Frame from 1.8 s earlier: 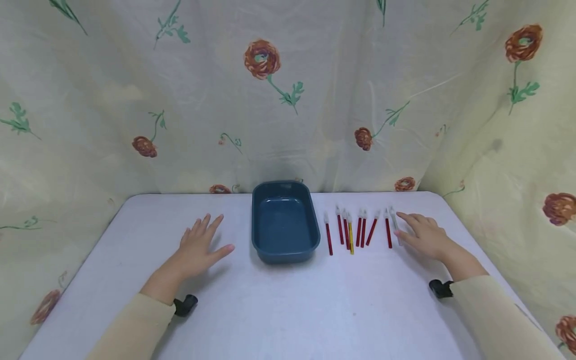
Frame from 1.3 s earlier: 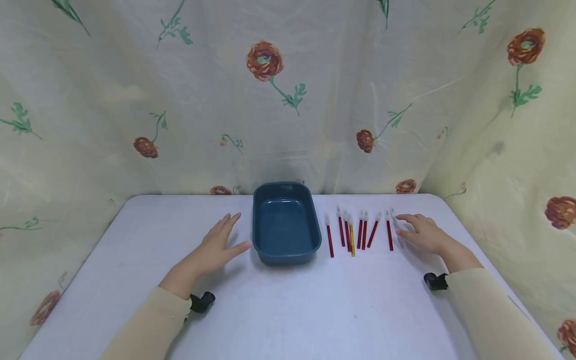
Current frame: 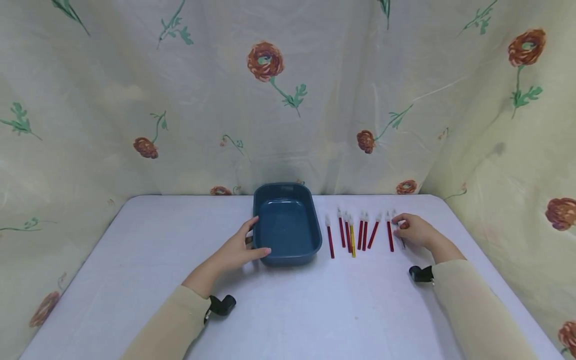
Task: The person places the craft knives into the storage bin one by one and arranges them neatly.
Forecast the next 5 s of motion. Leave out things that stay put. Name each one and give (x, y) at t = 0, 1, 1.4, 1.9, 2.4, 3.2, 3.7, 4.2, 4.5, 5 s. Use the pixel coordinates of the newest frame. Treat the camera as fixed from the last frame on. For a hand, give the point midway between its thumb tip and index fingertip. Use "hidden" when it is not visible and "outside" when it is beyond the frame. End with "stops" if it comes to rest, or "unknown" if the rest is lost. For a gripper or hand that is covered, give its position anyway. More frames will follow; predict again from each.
silver craft knife: (399, 229) (400, 233) (397, 228) (388, 215) (352, 206) (302, 205) (282, 214) (277, 222) (272, 224) (270, 227)
right hand: (392, 225) (394, 227) (390, 221) (380, 209) (349, 204) (304, 202) (285, 210) (280, 219) (277, 219) (275, 221)

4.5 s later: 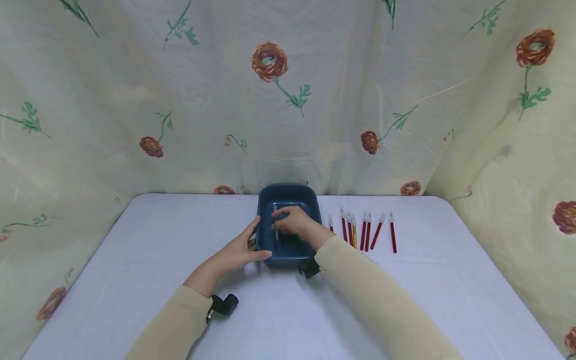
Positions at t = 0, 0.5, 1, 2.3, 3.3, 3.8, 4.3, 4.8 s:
right hand: (280, 218) (278, 221) (281, 220) (319, 206) (383, 208) (390, 216) (391, 224) (390, 228)

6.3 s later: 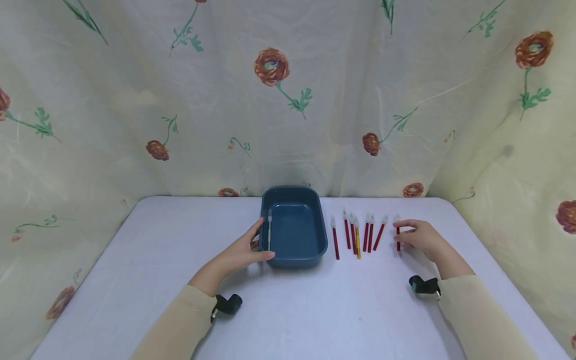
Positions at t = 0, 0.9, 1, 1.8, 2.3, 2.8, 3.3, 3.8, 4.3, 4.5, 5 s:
red craft knife: (398, 233) (377, 214) (373, 213) (329, 207) (301, 211) (287, 216) (281, 223) (275, 227) stops
right hand: (393, 229) (372, 211) (369, 209) (329, 203) (303, 210) (290, 214) (285, 221) (281, 223) (282, 223) (283, 222) (299, 212)

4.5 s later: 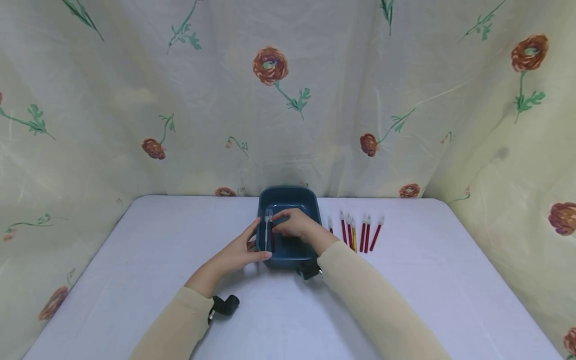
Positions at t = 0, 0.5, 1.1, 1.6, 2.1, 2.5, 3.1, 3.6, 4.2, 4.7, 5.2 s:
right hand: (280, 222) (297, 212) (321, 205) (336, 211) (352, 218) (362, 225) (372, 231) (373, 233) (374, 234) (376, 232) (374, 224)

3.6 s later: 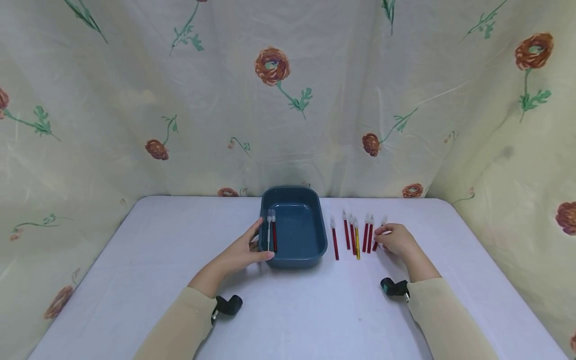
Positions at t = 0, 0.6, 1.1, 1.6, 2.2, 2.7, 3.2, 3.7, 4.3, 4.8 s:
red craft knife: (380, 234) (380, 234) (381, 233) (379, 225) (364, 211) (340, 206) (314, 204) (298, 209) (284, 220) (282, 224)
right hand: (376, 234) (377, 235) (379, 233) (377, 224) (364, 214) (342, 208) (317, 208) (302, 212) (290, 220) (288, 224)

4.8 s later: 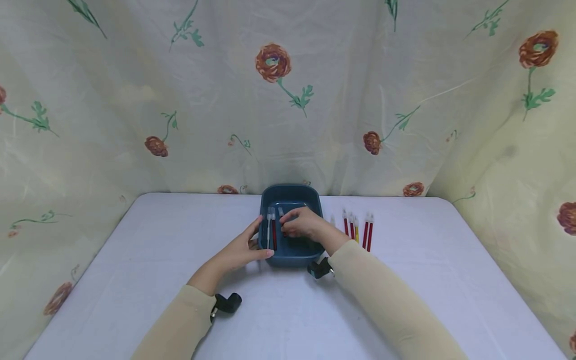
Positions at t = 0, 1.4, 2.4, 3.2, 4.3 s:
right hand: (288, 222) (297, 214) (341, 208) (367, 222) (369, 231)

